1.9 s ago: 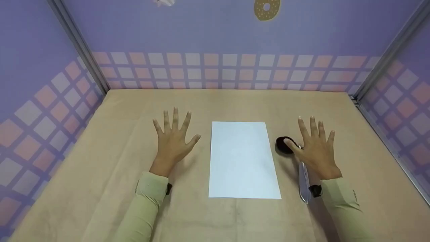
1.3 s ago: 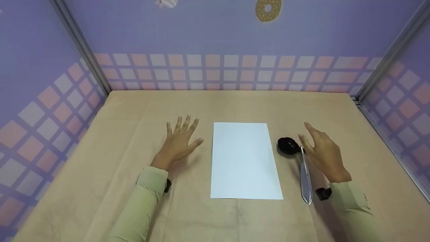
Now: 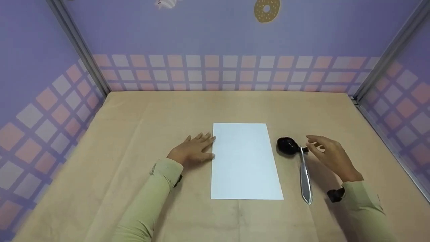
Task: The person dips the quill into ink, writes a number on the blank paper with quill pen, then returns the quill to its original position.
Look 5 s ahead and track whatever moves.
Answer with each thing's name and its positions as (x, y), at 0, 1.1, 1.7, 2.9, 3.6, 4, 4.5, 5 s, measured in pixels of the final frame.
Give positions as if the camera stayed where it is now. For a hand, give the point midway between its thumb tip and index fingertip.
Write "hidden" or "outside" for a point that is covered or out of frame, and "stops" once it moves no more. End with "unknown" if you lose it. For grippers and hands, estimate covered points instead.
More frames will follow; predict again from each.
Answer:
white feather quill pen: (305, 177) (305, 177) (304, 177) (304, 177) (319, 161) (323, 153) (327, 147) (327, 154)
right hand: (305, 139) (303, 152) (299, 154) (298, 154) (299, 151) (303, 149) stops

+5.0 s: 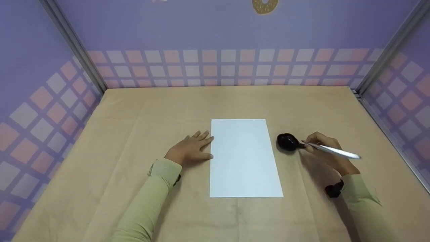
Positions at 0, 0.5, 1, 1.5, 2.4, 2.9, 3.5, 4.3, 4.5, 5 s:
white feather quill pen: (329, 150) (328, 158) (329, 154) (326, 155) (323, 143) (320, 143) (315, 139) (311, 136) stops
right hand: (303, 143) (302, 145) (299, 144) (294, 141) (292, 140) (291, 139) (289, 141) stops

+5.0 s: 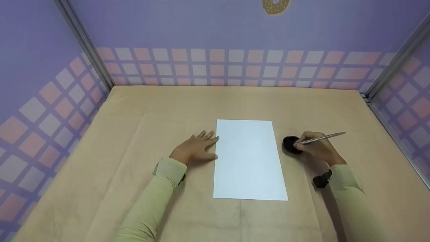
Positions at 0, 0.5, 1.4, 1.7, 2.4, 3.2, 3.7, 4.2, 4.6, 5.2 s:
white feather quill pen: (318, 138) (320, 137) (323, 134) (322, 132) (308, 128) (295, 125) (289, 125) (285, 124) stops
right hand: (293, 143) (295, 140) (293, 135) (290, 131) (278, 127) (267, 122) (262, 122) (260, 122) stops

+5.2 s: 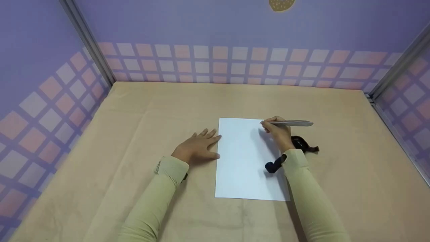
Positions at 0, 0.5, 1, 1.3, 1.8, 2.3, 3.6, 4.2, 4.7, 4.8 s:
white feather quill pen: (286, 123) (285, 123) (284, 123) (283, 123) (282, 124) (282, 124) (275, 125) stops
right hand: (260, 120) (261, 122) (262, 123) (262, 123) (263, 124) (262, 125) (255, 124) (252, 124) stops

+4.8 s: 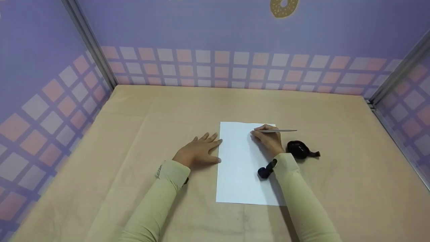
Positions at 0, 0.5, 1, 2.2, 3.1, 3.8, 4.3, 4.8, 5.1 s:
white feather quill pen: (273, 131) (272, 132) (271, 132) (267, 133) (264, 135) (264, 135) (262, 136) stops
right hand: (250, 129) (250, 130) (248, 130) (244, 132) (241, 134) (240, 135) (239, 136) stops

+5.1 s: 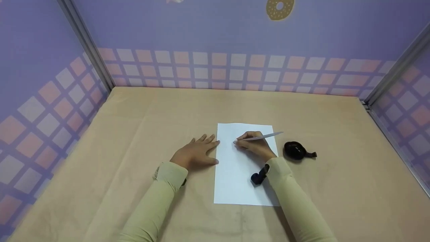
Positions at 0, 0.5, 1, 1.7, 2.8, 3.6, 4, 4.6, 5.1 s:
white feather quill pen: (258, 138) (256, 139) (255, 140) (253, 141) (253, 142) (251, 143) (251, 144) (250, 145) (248, 147)
right hand: (234, 139) (232, 141) (232, 143) (230, 145) (229, 148) (227, 151) (227, 152) (226, 154) (225, 157)

